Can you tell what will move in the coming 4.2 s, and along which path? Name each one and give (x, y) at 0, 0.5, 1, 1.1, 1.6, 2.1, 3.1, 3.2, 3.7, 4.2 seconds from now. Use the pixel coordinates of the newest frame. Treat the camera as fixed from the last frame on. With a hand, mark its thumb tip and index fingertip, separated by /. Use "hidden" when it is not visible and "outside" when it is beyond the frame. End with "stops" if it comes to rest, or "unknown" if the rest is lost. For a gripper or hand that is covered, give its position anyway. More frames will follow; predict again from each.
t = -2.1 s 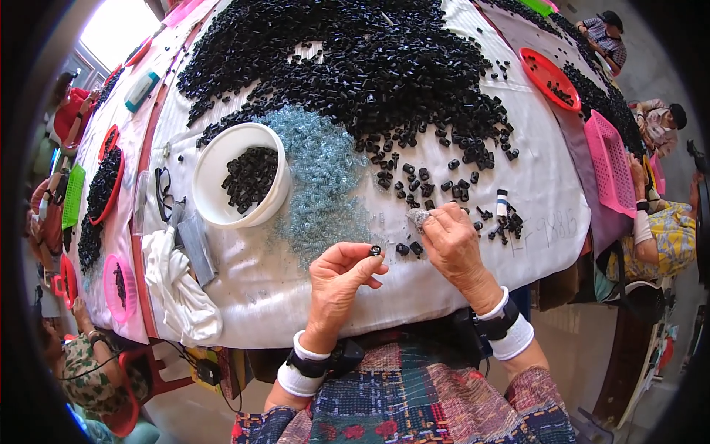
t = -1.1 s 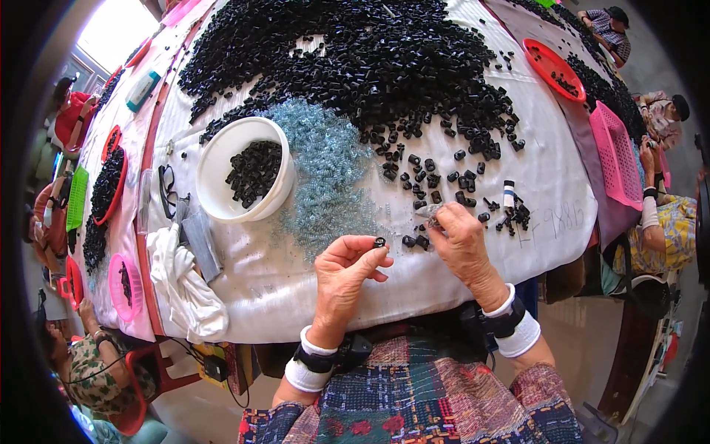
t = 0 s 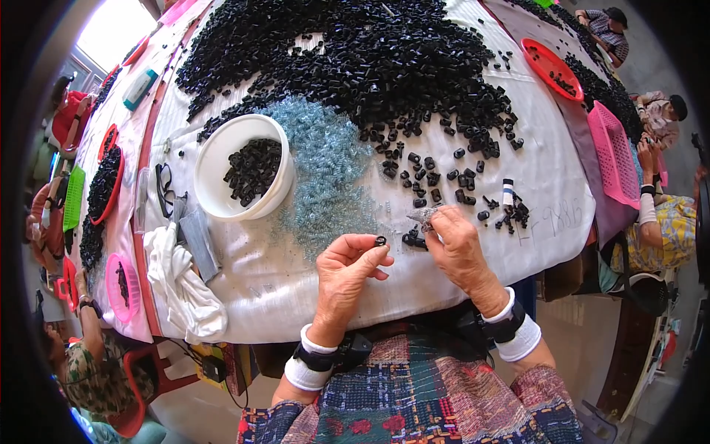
small black plastic cap: (380, 241) (382, 241) (382, 240) (380, 240) (402, 245) (405, 252) (406, 246) (407, 246) (411, 258) (416, 266)
left hand: (382, 248)/(377, 241) (382, 248)/(378, 241) (383, 247)/(379, 240) (382, 246)/(379, 240) (400, 257)/(398, 244) (404, 260)/(400, 249) (400, 253)/(402, 249) (400, 253)/(405, 250) (405, 257)/(409, 255) (408, 263)/(410, 261)
right hand: (430, 232)/(429, 223) (419, 231)/(416, 221) (420, 225)/(413, 216) (421, 223)/(414, 214) (424, 249)/(423, 237) (423, 258)/(421, 250) (419, 256)/(420, 233) (413, 264)/(416, 230) (405, 273)/(413, 247) (411, 273)/(417, 251)

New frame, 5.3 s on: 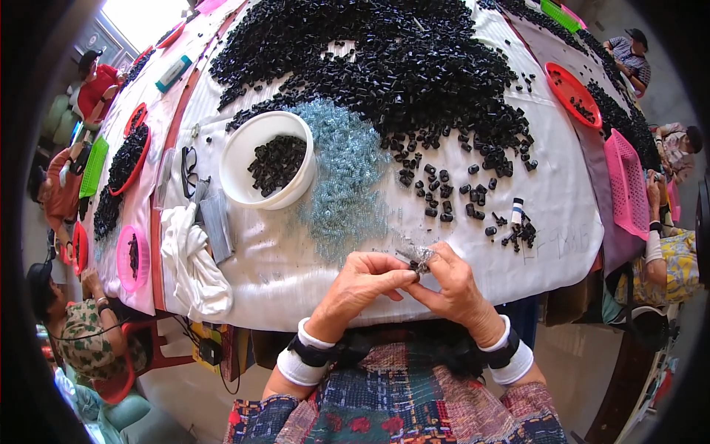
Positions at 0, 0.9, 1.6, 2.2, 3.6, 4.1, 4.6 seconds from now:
left hand: (410, 274)/(413, 274) (344, 221)/(355, 214) (380, 248)/(389, 246) (392, 250)/(394, 249) (398, 259)/(400, 251) stops
right hand: (412, 281)/(417, 258) (448, 211)/(447, 202) (435, 219)/(430, 209) (404, 263)/(409, 247) (417, 240)/(426, 215) (415, 250)/(422, 234) (416, 256)/(418, 242)

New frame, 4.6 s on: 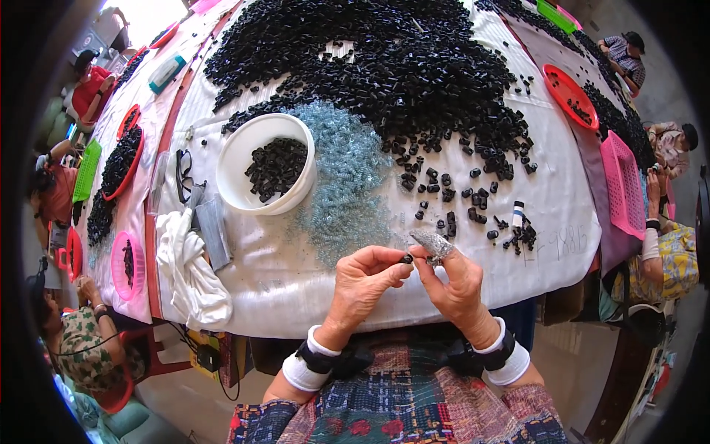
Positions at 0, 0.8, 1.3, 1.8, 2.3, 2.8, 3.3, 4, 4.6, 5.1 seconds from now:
small black plastic cap: (407, 259) (406, 260) (403, 256) (407, 255) (408, 261) (414, 261) (405, 259) (419, 266) (417, 270) hidden
left hand: (405, 267)/(404, 255) (403, 268)/(404, 259) (401, 265)/(400, 256) (404, 262)/(403, 253) (407, 267)/(406, 258) (410, 266)/(410, 263) (400, 257)/(404, 255) (408, 263)/(412, 263) (409, 272)/(411, 270) (247, 169)/(271, 160)
right hand: (420, 261)/(422, 247) (434, 206)/(439, 202) (426, 203)/(426, 195) (424, 259)/(423, 242) (422, 270)/(423, 256) (424, 267)/(427, 262) (401, 277)/(412, 251) (412, 274)/(424, 261) (408, 280)/(419, 270) (460, 223)/(465, 218)

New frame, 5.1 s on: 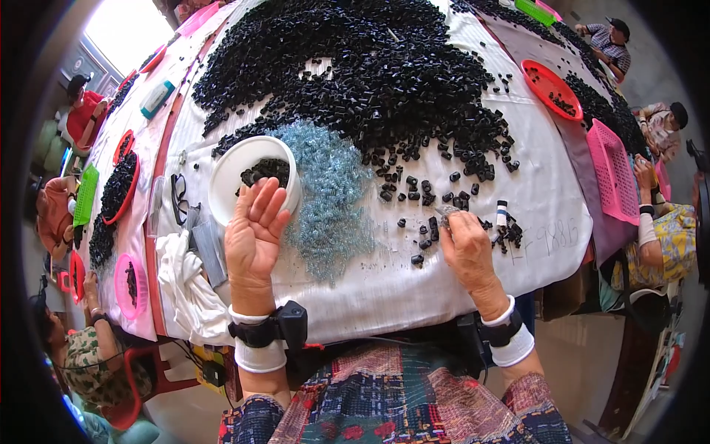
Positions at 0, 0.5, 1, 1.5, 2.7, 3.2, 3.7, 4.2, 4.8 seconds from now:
small black plastic cap: hidden hidden hidden hidden (369, 252) (374, 256) (384, 258) stops
left hand: (237, 191)/(258, 181) (371, 251)/(377, 247) (372, 258)/(378, 257) (370, 262)/(376, 259) (360, 260)/(365, 248) (370, 264)/(373, 254) (383, 266)/(383, 257) stops
right hand: (444, 228)/(448, 222) (423, 234)/(421, 219) (423, 230)/(421, 216) (428, 221)/(425, 207) (399, 230)/(394, 220) (403, 237)/(397, 228) (396, 256)/(397, 245) (403, 264)/(399, 249) (400, 266)/(396, 253)

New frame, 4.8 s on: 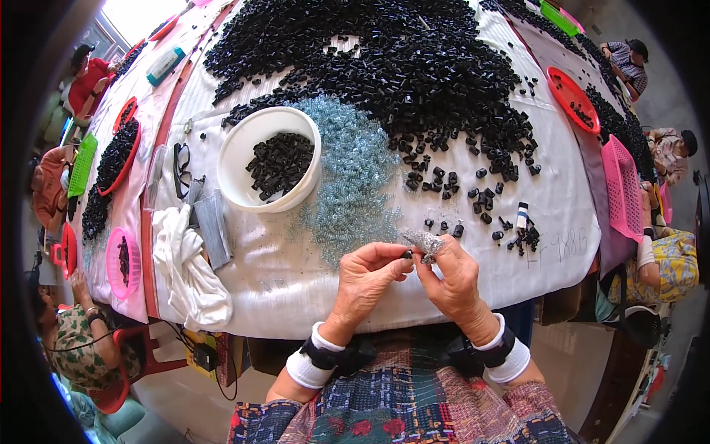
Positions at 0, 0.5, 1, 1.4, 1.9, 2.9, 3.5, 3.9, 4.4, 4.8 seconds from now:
right hand: (422, 260)/(422, 246) (450, 230)/(445, 215) (429, 229)/(428, 218) (420, 251)/(419, 236) (417, 257)/(415, 240) (420, 258)/(422, 256) (402, 272)/(408, 239) (401, 274)/(414, 255) (408, 268)/(424, 257) (405, 273)/(418, 263)

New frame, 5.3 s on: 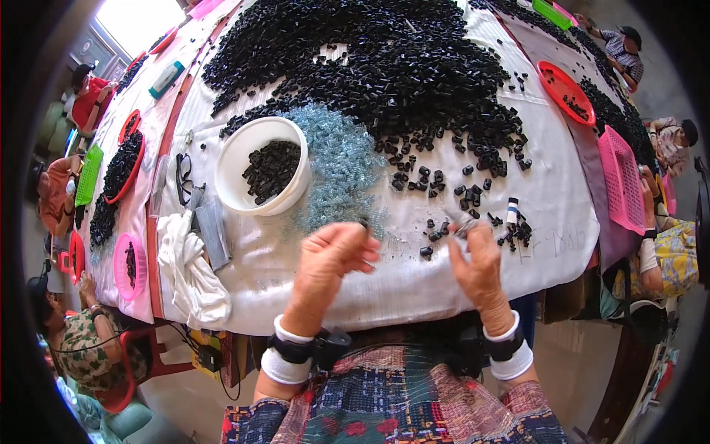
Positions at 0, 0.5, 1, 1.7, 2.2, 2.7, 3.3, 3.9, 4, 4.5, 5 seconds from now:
small black plastic cap: hidden hidden hidden (398, 257) (404, 257) (391, 252) (377, 253) (397, 250) (398, 248) (402, 250) (405, 253)
left hand: (353, 229)/(365, 232) (270, 178)/(286, 169) (386, 251)/(388, 244) (390, 262)/(395, 254) (402, 265)/(403, 254) (385, 260)/(389, 250) (373, 259)/(375, 249) (391, 258)/(391, 249) (392, 257)/(392, 247) (397, 258)/(397, 248) (402, 261)/(402, 251)
right hand: (446, 249)/(452, 232) (450, 235)/(450, 222) (425, 262)/(421, 248) (438, 247)/(440, 232) (423, 266)/(414, 250) (426, 253)/(420, 239) (460, 223)/(462, 218) (432, 227)/(431, 220) (433, 227)/(433, 220) (417, 252)/(415, 233) (420, 259)/(416, 242)

